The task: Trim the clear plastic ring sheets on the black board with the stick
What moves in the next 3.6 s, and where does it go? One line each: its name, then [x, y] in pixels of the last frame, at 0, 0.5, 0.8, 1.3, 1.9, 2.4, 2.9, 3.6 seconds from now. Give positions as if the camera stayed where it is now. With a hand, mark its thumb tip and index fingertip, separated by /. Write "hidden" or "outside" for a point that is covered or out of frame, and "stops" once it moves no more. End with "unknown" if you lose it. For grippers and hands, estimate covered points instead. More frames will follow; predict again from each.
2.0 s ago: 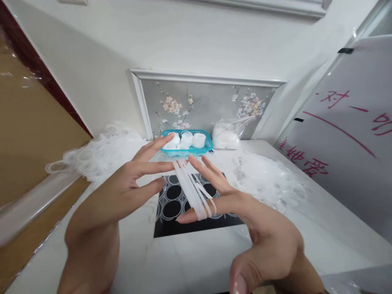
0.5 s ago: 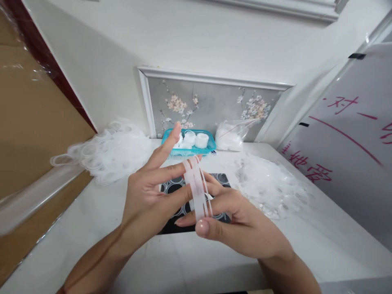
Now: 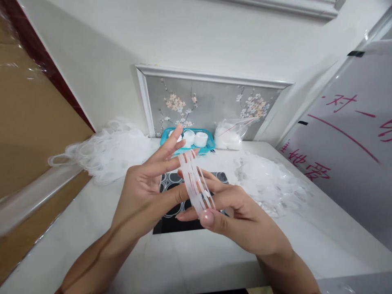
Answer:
bunch of translucent plastic rings: [196, 185] [196, 181] [196, 177] [198, 178] [196, 176] [198, 175] [199, 174] [197, 177]
left hand: [208, 177]/[201, 150] [209, 177]/[205, 151] [202, 188]/[196, 148] [199, 184]/[199, 148] [195, 190]/[196, 148] [199, 179]/[198, 146] [196, 178]/[197, 144] [171, 184]/[198, 155]
right hand: [195, 241]/[175, 223] [195, 234]/[176, 219] [196, 230]/[179, 213] [194, 226]/[178, 206] [195, 225]/[177, 209] [198, 220]/[182, 207] [195, 223]/[179, 208] [193, 233]/[174, 210]

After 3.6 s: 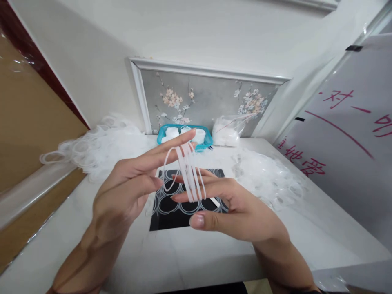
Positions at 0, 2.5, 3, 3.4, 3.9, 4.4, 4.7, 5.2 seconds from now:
bunch of translucent plastic rings: [191, 172] [202, 184] [196, 137] [180, 137] [181, 141] stops
left hand: [164, 180]/[192, 149] [206, 189]/[214, 177] [158, 180]/[161, 185] [158, 195]/[160, 198] [159, 195]/[160, 200] stops
right hand: [186, 230]/[167, 206] [181, 208]/[177, 166] [185, 145]/[188, 133] [179, 145]/[179, 136] [180, 148]/[181, 143] [178, 147]/[183, 146] [181, 146]/[182, 147] [180, 145]/[179, 146]

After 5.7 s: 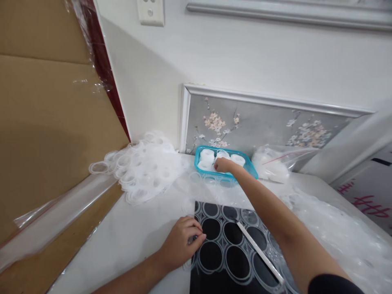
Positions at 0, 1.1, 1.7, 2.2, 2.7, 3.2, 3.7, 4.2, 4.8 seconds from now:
white trimming stick: [259, 251] [261, 247] outside outside outside outside [268, 242] [280, 247] [216, 215]
clear plastic ring sheet: [233, 234] [233, 234] [238, 232] [246, 229] [249, 228] [245, 244] [242, 244] stops
left hand: [204, 234]/[204, 243] [206, 234]/[204, 242] [211, 269]/[212, 262] [202, 278]/[237, 284] [206, 283]/outside outside [223, 279]/[221, 244] [223, 279]/[218, 239] [224, 284]/[215, 239]
right hand: [216, 171]/[216, 172] [260, 248]/[264, 254] [304, 272]/[304, 281] [347, 271]/[345, 284] [362, 270]/[355, 279] outside/[339, 285] [263, 242]/[280, 211] [260, 247]/[257, 239] [205, 219]/[205, 219]

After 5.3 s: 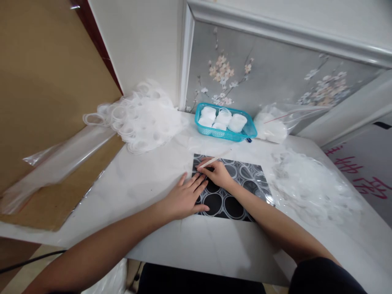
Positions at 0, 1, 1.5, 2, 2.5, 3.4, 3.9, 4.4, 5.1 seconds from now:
white trimming stick: [214, 160] [234, 163] [225, 168] [248, 166] [246, 167] [258, 172] [247, 179] [283, 179] [285, 177]
small clear plastic cutout scraps: hidden [210, 167] [216, 167] [221, 166] [222, 166] [240, 169] [238, 170] [257, 174] [259, 172]
left hand: [211, 208]/[208, 181] [214, 201]/[207, 176] [213, 201]/[208, 176] [225, 190]/[217, 171] [226, 197]/[220, 178] [243, 205]/[241, 180] [243, 210]/[238, 186] [251, 204]/[242, 183] [251, 202]/[249, 183]
right hand: [199, 168]/[197, 170] [214, 169]/[213, 171] [225, 160]/[218, 160] [228, 171]/[225, 172] [229, 169]/[226, 171] [248, 173]/[244, 175] [247, 174]/[240, 173] [263, 177]/[257, 181] [264, 176]/[259, 178]

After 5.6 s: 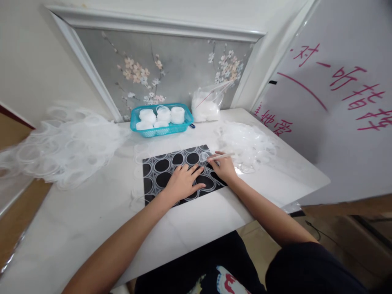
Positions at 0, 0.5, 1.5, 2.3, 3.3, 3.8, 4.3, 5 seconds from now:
white trimming stick: [220, 156] [235, 123] [213, 165] [205, 157] [200, 149] [196, 152] [196, 158] [180, 157]
thin bunch of translucent plastic rings: hidden hidden hidden hidden hidden hidden [179, 163] [163, 167]
left hand: [205, 184]/[203, 169] [204, 185]/[203, 170] [204, 187]/[204, 174] [204, 190]/[199, 171] [204, 194]/[194, 169] [202, 192]/[194, 173] [202, 193]/[195, 174] [188, 197]/[177, 177]
right hand: [209, 161]/[206, 162] [235, 127]/[233, 129] [210, 158]/[206, 160] [194, 161]/[193, 164] [189, 152]/[187, 156] [183, 165]/[182, 168] [184, 168]/[181, 169] [166, 167]/[166, 170]

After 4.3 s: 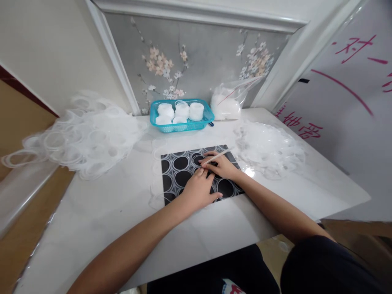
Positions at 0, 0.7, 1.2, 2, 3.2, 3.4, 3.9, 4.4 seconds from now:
white trimming stick: [217, 156] [200, 153] [200, 155] [184, 149] [193, 125] [218, 122] [274, 105] [272, 121]
thin bunch of translucent plastic rings: [198, 160] [182, 163] [181, 164] hidden [176, 146] [195, 162] [220, 142] [204, 152]
left hand: [222, 194]/[214, 173] [207, 197]/[195, 174] [199, 195]/[192, 174] [203, 202]/[193, 177] [192, 194]/[184, 180] [205, 186]/[200, 193] [214, 148]/[209, 163] [201, 133]/[199, 160]
right hand: [203, 166]/[199, 167] [186, 163]/[185, 167] [186, 165]/[185, 168] [172, 154]/[171, 156] [178, 128]/[178, 133] [191, 142]/[191, 145] [227, 130]/[224, 136] [212, 146]/[207, 150]

